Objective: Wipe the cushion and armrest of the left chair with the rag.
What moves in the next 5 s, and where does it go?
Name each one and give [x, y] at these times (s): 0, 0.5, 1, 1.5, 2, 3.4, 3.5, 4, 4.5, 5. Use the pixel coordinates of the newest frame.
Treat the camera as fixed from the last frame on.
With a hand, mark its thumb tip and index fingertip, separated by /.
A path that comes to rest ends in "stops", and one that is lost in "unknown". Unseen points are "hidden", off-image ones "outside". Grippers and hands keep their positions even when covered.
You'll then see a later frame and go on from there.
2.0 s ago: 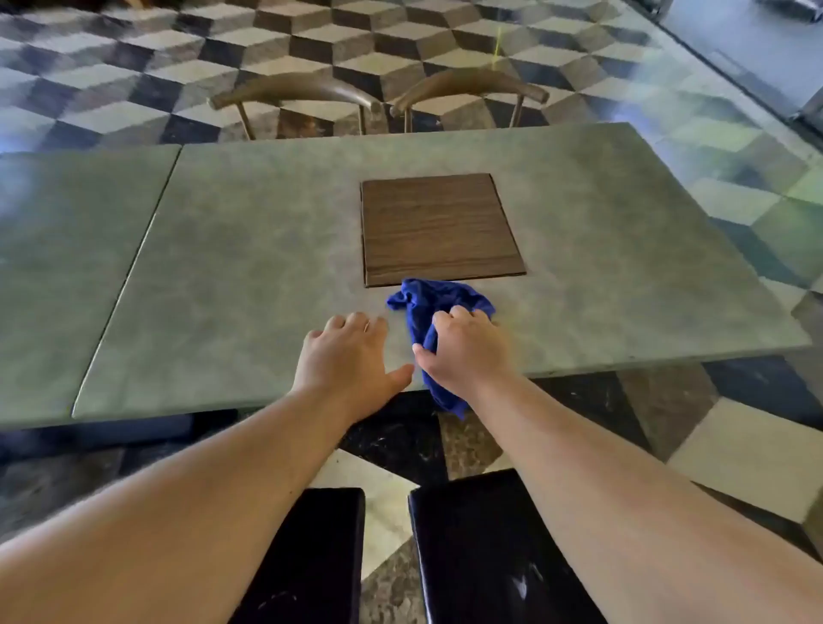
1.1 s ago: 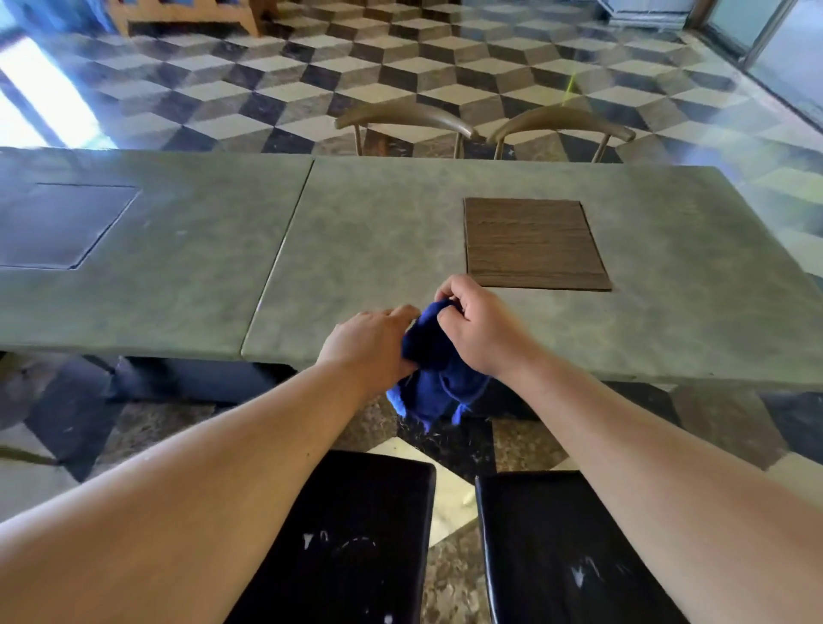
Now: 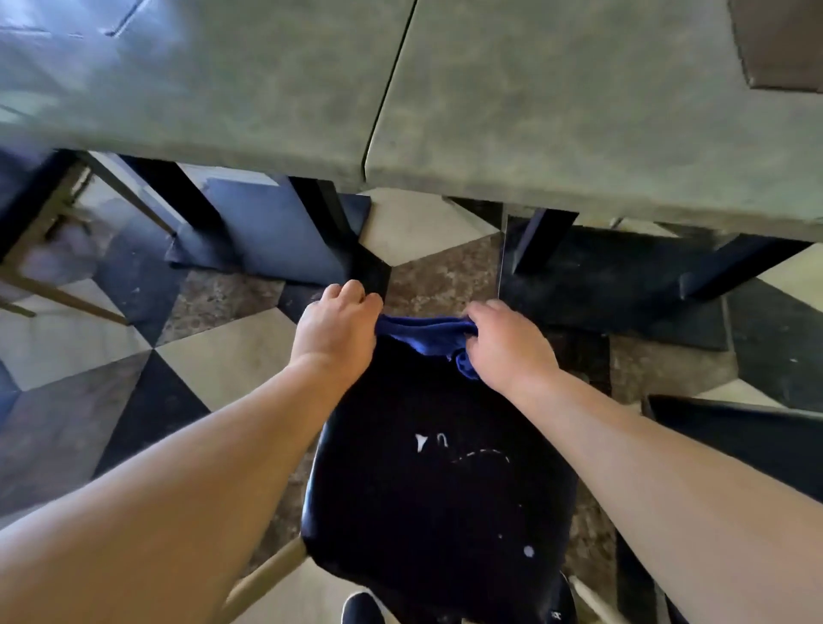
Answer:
blue cloth rag: [430, 338] [388, 367] [372, 358] [528, 388] [364, 377] [420, 432] [454, 421] [440, 450] [457, 467] [509, 453]
left hand: [364, 326]/[367, 315] [378, 413]/[332, 379] [382, 419]/[330, 393] [381, 419]/[330, 392] [367, 425]/[332, 404] [378, 421]/[329, 393] stops
right hand: [472, 334]/[468, 328] [393, 380]/[406, 352] [385, 364]/[383, 343] [541, 400]/[550, 384] [372, 380]/[374, 368] [435, 444]/[432, 426] [474, 430]/[472, 413] [454, 466]/[453, 457] [478, 460]/[472, 452] [534, 467]/[525, 449]

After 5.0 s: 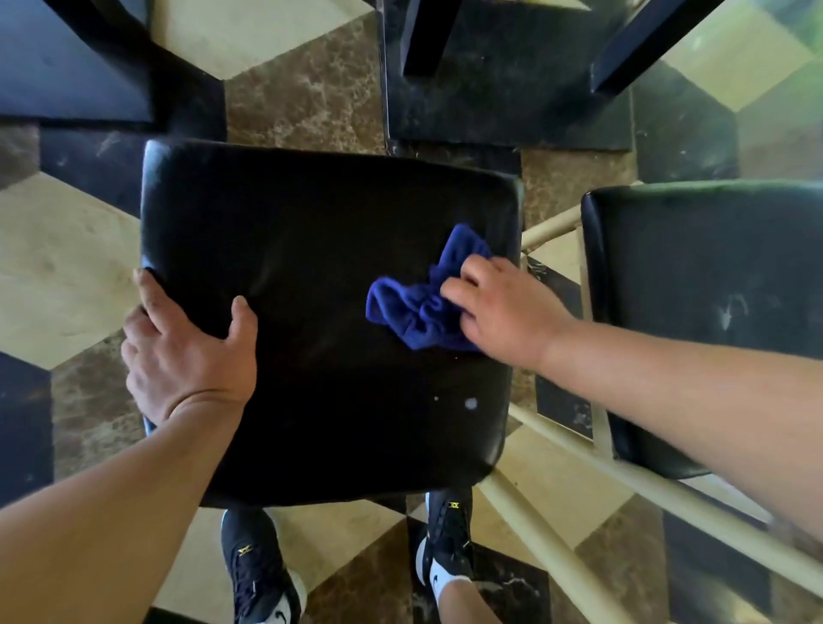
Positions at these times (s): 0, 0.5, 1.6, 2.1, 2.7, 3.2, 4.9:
blue cloth rag: [435, 299] [462, 417] [174, 346] [386, 329] [251, 299] [409, 295] outside
left hand: [237, 297]/[141, 273] [234, 296]/[140, 274] [80, 231]/[172, 262] [241, 345]/[180, 317] [248, 356]/[178, 318] [235, 357]/[177, 301] outside
right hand: [469, 308]/[455, 290] [487, 398]/[466, 394] [171, 409]/[170, 386] [425, 327]/[406, 313] [264, 340]/[259, 310] [420, 326]/[430, 290] unknown

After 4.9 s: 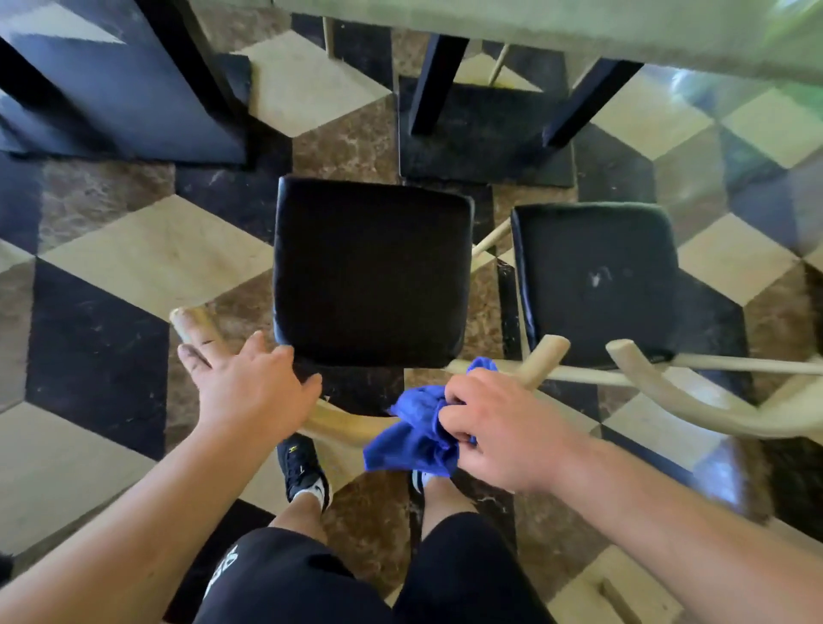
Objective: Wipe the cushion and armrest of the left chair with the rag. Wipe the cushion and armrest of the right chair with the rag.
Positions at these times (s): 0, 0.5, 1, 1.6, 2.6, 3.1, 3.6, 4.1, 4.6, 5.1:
blue cloth rag: [427, 425] [475, 354] [470, 359] [645, 293] outside [621, 356] [647, 375] outside [699, 365] [818, 349]
left hand: [315, 369]/[290, 360] [465, 453]/[452, 415] [454, 453]/[450, 418] [566, 382]/[531, 335] [650, 346]/[621, 329] [638, 320]/[633, 313] [644, 335]/[626, 337] [779, 410]/[758, 384] [783, 398]/[753, 403] [649, 305]/[605, 295]
right hand: [466, 439]/[475, 441] [496, 357]/[485, 363] [481, 359]/[469, 364] [669, 321]/[666, 317] outside [627, 367]/[615, 363] [641, 367]/[634, 368] outside [703, 355]/[705, 358] [798, 333]/[805, 339]

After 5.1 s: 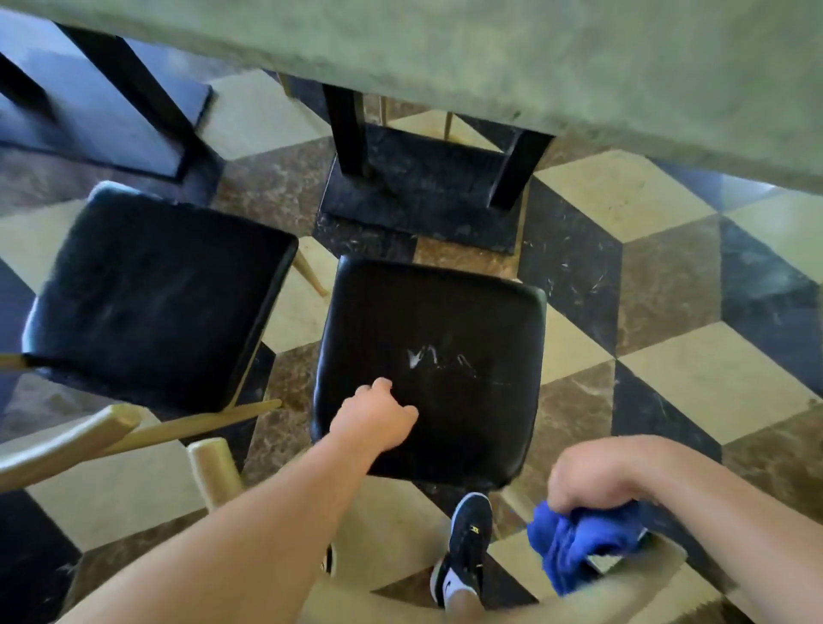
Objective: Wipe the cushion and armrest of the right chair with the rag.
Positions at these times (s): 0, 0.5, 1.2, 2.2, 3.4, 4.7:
blue cloth rag: [581, 540] [502, 295] [352, 265] [381, 331] [464, 283] [480, 439]
left hand: [412, 405]/[384, 379] [361, 346]/[329, 323] [359, 357]/[330, 325] [360, 353]/[330, 327] stops
right hand: [560, 504]/[575, 518] [510, 303]/[509, 303] [345, 282]/[341, 274] [375, 371]/[376, 363] [489, 297]/[482, 289] [512, 478]/[502, 471]

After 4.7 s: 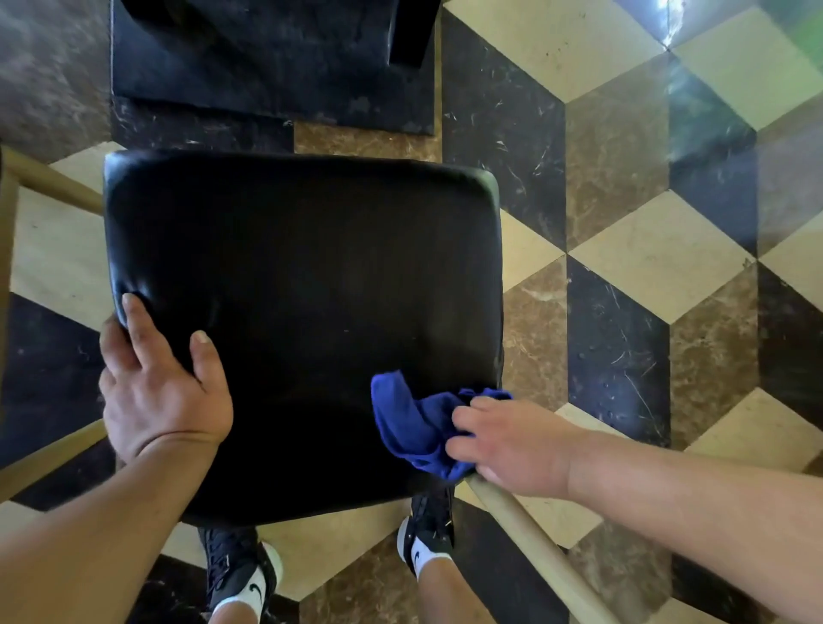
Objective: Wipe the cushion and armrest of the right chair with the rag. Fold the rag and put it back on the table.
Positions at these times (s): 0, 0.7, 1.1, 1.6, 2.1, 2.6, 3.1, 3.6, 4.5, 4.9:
blue cloth rag: [431, 425] [272, 388] [282, 356] [111, 244] [278, 435] [281, 253] [232, 354] hidden hidden hidden
left hand: [196, 333]/[127, 300] [199, 334]/[126, 299] [191, 330]/[128, 298] [16, 245]/[123, 287] [197, 337]/[135, 310] [216, 365]/[154, 339] [209, 397]/[170, 386] unknown
right hand: [486, 474]/[469, 466] [314, 433]/[302, 423] [318, 352]/[303, 346] [129, 286]/[132, 284] [333, 424]/[316, 419] [304, 326]/[300, 315] [256, 360]/[255, 361] unknown

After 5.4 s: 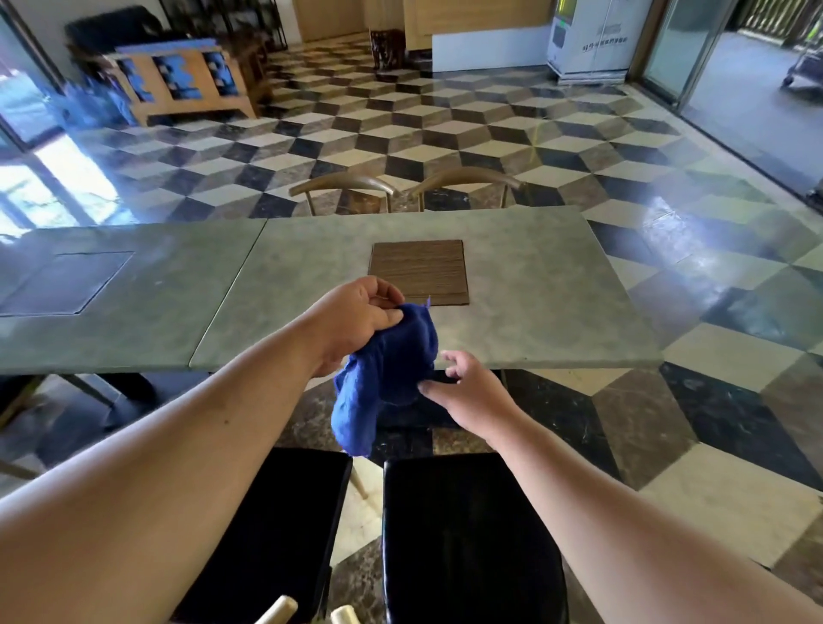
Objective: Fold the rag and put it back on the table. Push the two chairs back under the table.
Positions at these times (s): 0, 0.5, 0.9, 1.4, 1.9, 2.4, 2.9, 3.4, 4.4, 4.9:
blue cloth rag: [386, 373] [306, 373] [248, 337] [276, 321] [304, 333] [302, 328] [322, 319] [347, 305] [375, 332] [320, 348]
left hand: [396, 316]/[401, 306] [298, 321]/[289, 315] [243, 333]/[234, 338] [254, 290]/[254, 293] [276, 310]/[279, 297] [293, 301]/[279, 318] [326, 309]/[344, 309] [339, 327]/[340, 316] [364, 370]/[373, 348] [236, 451]/[244, 404]
right hand: [416, 383]/[439, 351] [370, 342]/[372, 369] [293, 267]/[319, 309] [330, 265]/[338, 292] [381, 323]/[376, 309] [360, 302]/[369, 318] [337, 323]/[355, 312] [373, 300]/[372, 291] [381, 360]/[383, 337] [257, 447]/[284, 393]

